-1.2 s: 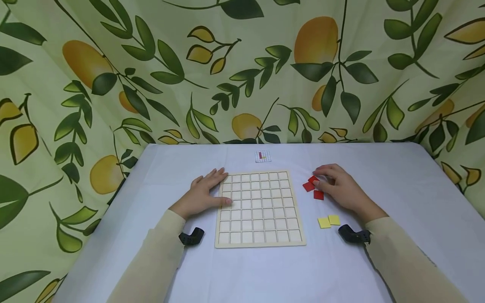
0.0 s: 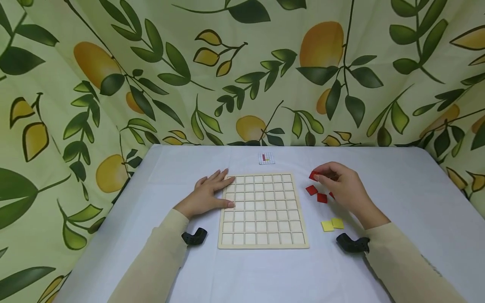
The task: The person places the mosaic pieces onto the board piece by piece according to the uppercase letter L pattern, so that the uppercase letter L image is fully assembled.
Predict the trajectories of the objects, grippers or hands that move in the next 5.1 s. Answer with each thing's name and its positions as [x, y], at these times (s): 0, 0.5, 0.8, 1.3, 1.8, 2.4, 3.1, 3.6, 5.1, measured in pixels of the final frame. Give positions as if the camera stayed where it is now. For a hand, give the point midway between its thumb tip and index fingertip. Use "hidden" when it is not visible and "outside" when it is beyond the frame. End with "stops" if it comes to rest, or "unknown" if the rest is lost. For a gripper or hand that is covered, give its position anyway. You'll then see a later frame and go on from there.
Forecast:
red square mosaic tile: [314, 176] [285, 184] [266, 182] [251, 185] stops
right hand: [319, 176] [288, 186] [269, 183] [254, 184] [253, 187] [252, 190] [261, 176] [304, 164] [314, 192]

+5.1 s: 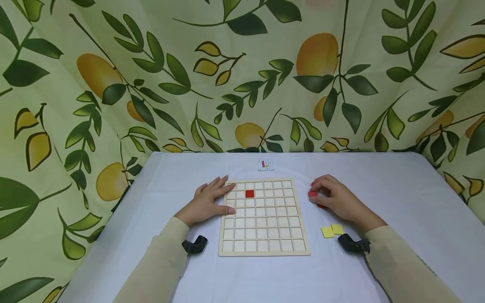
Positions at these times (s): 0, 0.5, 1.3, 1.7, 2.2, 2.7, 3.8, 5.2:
red square mosaic tile: [312, 194] [314, 190] [304, 188] [284, 196] [258, 198] [250, 201] stops
right hand: [313, 197] [315, 194] [305, 190] [285, 197] [260, 196] [252, 200] [253, 188] [334, 177]

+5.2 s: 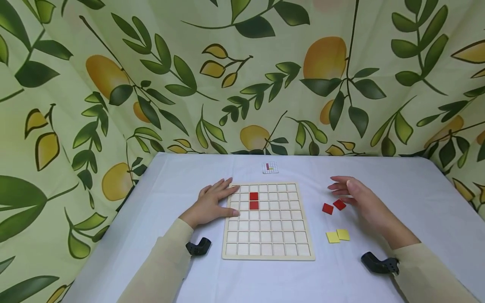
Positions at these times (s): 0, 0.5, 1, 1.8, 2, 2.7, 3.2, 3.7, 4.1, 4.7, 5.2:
red square mosaic tile: [327, 209] [328, 208] [331, 205] [325, 200] [319, 202] [293, 218] [273, 213] [254, 211] stops
right hand: [340, 181] [329, 208] [333, 207] [330, 200] [324, 202] [296, 218] [276, 214] [257, 212] [256, 216] [255, 221] [260, 199]

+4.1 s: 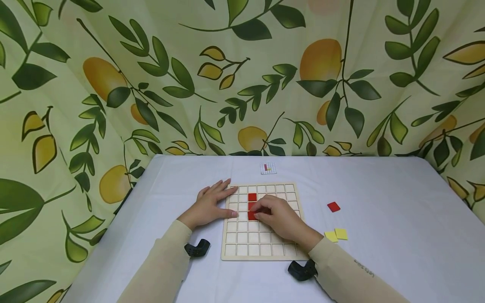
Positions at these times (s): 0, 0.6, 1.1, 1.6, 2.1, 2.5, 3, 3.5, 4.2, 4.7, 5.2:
red square mosaic tile: [333, 206] [333, 206] [333, 206] [333, 206] [333, 206] [333, 206] [333, 206] [335, 204] [323, 203] [298, 216] [272, 221]
right hand: [255, 216] [253, 221] [259, 199] [288, 180] [327, 172] [344, 181] [337, 205] [339, 207] [326, 205] [301, 217] [274, 222]

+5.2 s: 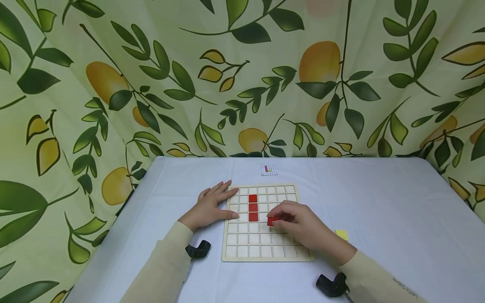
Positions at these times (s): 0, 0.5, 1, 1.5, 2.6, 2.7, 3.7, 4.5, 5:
red square mosaic tile: [272, 221] [255, 225] stops
yellow square mosaic tile: [331, 238] [331, 238] [331, 238] [331, 238] [331, 238] [331, 238] [331, 238] [331, 235] [328, 225]
right hand: [274, 223] [256, 226] [255, 228] [254, 232] [291, 193] [298, 194] [327, 215] [329, 239] [330, 229]

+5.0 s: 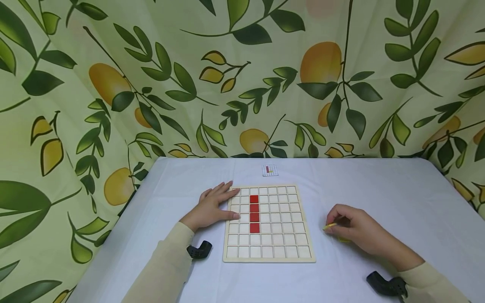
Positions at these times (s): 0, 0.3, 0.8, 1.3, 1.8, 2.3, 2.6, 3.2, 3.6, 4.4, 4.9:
yellow square mosaic tile: [330, 226] [329, 225] [318, 224] [297, 228] [275, 225] [265, 228] stops
right hand: [331, 229] [330, 225] [322, 224] [299, 228] [277, 226] [267, 228] [268, 229] [264, 230] [272, 212] [322, 199] [343, 205]

